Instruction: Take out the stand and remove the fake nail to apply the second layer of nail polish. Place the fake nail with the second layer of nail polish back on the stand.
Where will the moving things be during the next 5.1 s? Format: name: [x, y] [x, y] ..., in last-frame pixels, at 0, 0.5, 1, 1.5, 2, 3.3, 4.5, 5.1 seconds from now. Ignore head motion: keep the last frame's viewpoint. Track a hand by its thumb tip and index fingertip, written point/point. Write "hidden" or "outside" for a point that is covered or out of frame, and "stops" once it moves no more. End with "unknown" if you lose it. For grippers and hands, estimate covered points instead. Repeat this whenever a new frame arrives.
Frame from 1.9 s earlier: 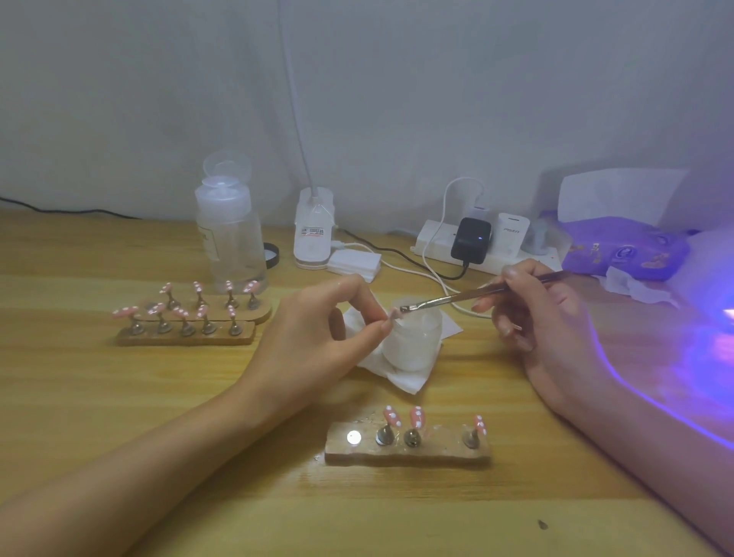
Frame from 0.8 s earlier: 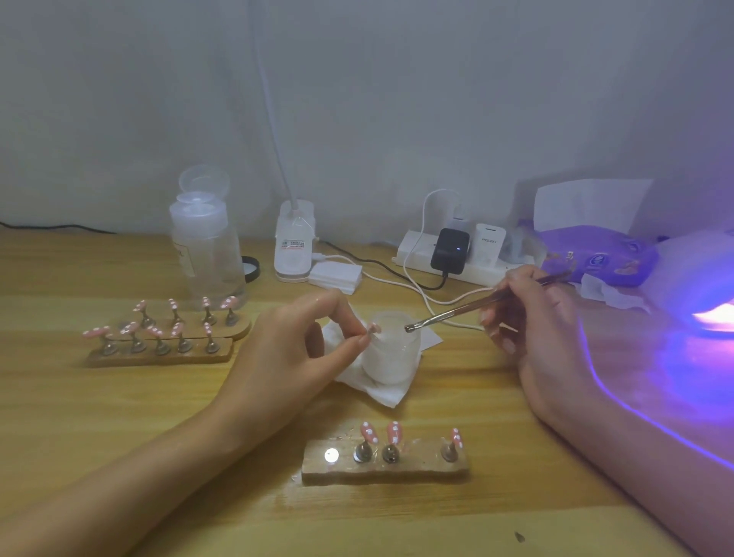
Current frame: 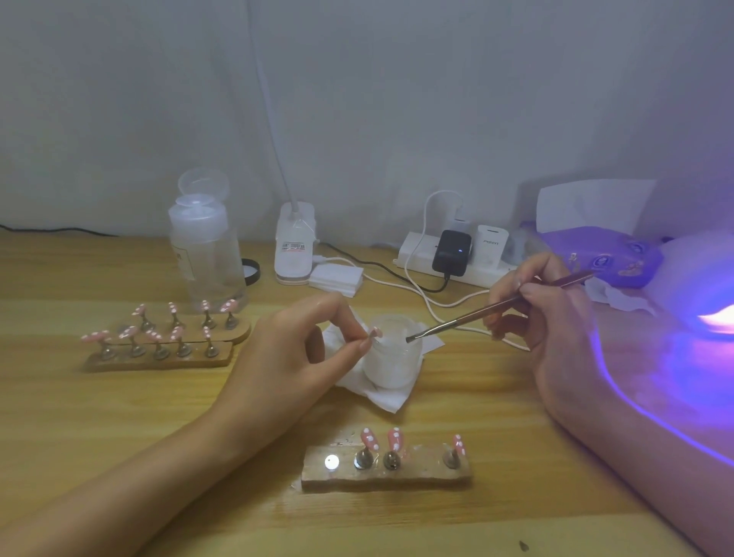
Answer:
thin brown nail brush: [502, 306] [533, 290] [469, 302] [456, 306] [464, 300] [471, 304] [472, 297] [467, 285]
pink polka-dot fake nail on metal peg: [375, 333] [376, 333] [376, 336] [376, 336] [375, 335] [345, 236] [335, 449] [335, 449]
pink polka-dot fake nail on metal peg: [368, 444] [368, 444] [368, 444] [368, 444] [368, 444] [368, 444] [368, 444] [377, 461]
left hand: [367, 343]/[358, 353] [375, 342]/[357, 353] [367, 342]/[358, 344] [367, 341]/[359, 344] [370, 342]/[355, 347] [345, 253]/[339, 253] [368, 478]/[370, 438] [384, 473]/[379, 468]
right hand: [518, 292]/[520, 291] [544, 279]/[546, 279] [495, 276]/[488, 294] [482, 276]/[474, 298] [492, 275]/[483, 294] [491, 274]/[495, 298] [491, 275]/[497, 288] [462, 265]/[473, 276]

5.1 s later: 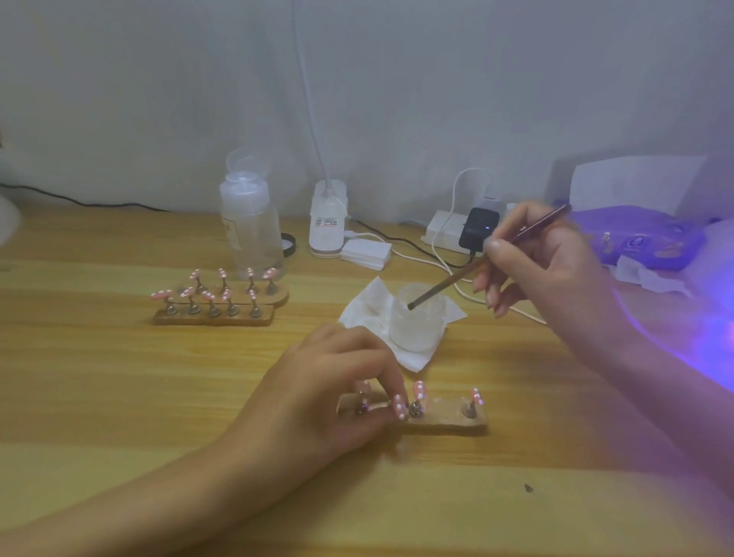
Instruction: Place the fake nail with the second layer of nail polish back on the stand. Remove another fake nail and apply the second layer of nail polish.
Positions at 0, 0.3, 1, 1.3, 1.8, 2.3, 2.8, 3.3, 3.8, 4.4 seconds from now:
thin brown nail brush: [490, 257] [473, 265] [501, 268] [498, 270] [490, 275] [481, 278] [489, 274] [485, 281] stops
pink polka-dot fake nail on metal peg: [399, 407] [353, 208] [388, 274] [397, 288] [402, 298] stops
left hand: [405, 416]/[401, 412] [384, 228]/[366, 229] [388, 291]/[390, 287] [393, 296]/[391, 295] [392, 307]/[387, 306] [390, 309]/[389, 307] [389, 305]/[390, 305] [388, 307]/[385, 309] [390, 309]/[382, 313] [395, 309]/[385, 313]
right hand: [486, 238]/[496, 249] [458, 259]/[470, 268] [513, 249]/[517, 256] [514, 242]/[513, 260] [515, 241]/[505, 265] [500, 258]/[505, 273] [508, 257]/[512, 273] [506, 261]/[509, 276] stops

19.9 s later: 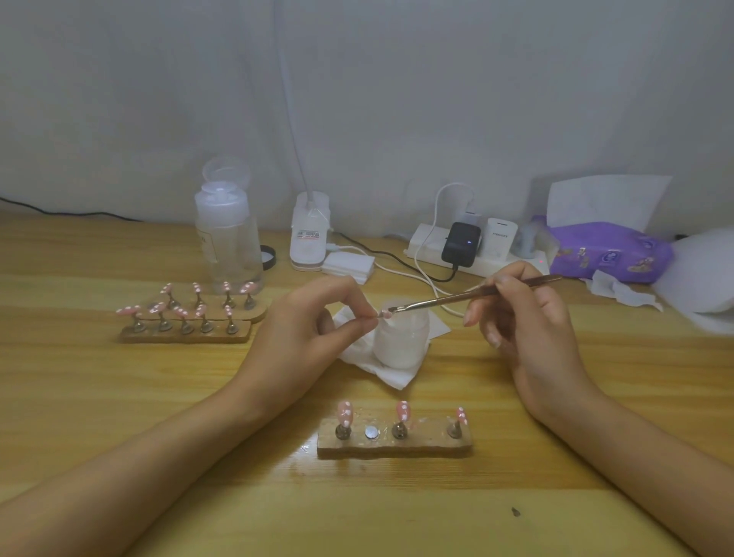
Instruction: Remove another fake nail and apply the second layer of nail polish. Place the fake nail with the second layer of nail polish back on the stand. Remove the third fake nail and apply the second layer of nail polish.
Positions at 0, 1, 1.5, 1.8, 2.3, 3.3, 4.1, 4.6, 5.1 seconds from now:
thin brown nail brush: [475, 294] [494, 290] [515, 290] [537, 293] [508, 286] [504, 284] [504, 283] [499, 286] [484, 282]
pink polka-dot fake nail on metal peg: [384, 314] [383, 313] [384, 314] [384, 314] [353, 225] [376, 419] stops
pink polka-dot fake nail on metal peg: [401, 417] [401, 417] [401, 417] [401, 417] [401, 417] [401, 417] [407, 420] [405, 419] [374, 325]
left hand: [373, 323]/[366, 328] [372, 323]/[366, 328] [373, 324]/[365, 330] [374, 326]/[366, 330] [369, 232]/[352, 231] [397, 434]/[390, 419] [408, 437]/[405, 426] [420, 437]/[408, 425] [399, 348]/[385, 349]
right hand: [495, 272]/[494, 290] [513, 266]/[511, 284] [524, 271]/[520, 264] [540, 276]/[545, 273] [541, 273]/[545, 278] [534, 270]/[536, 276] [526, 270]/[532, 272] [518, 272]/[521, 277] [501, 254]/[509, 277]

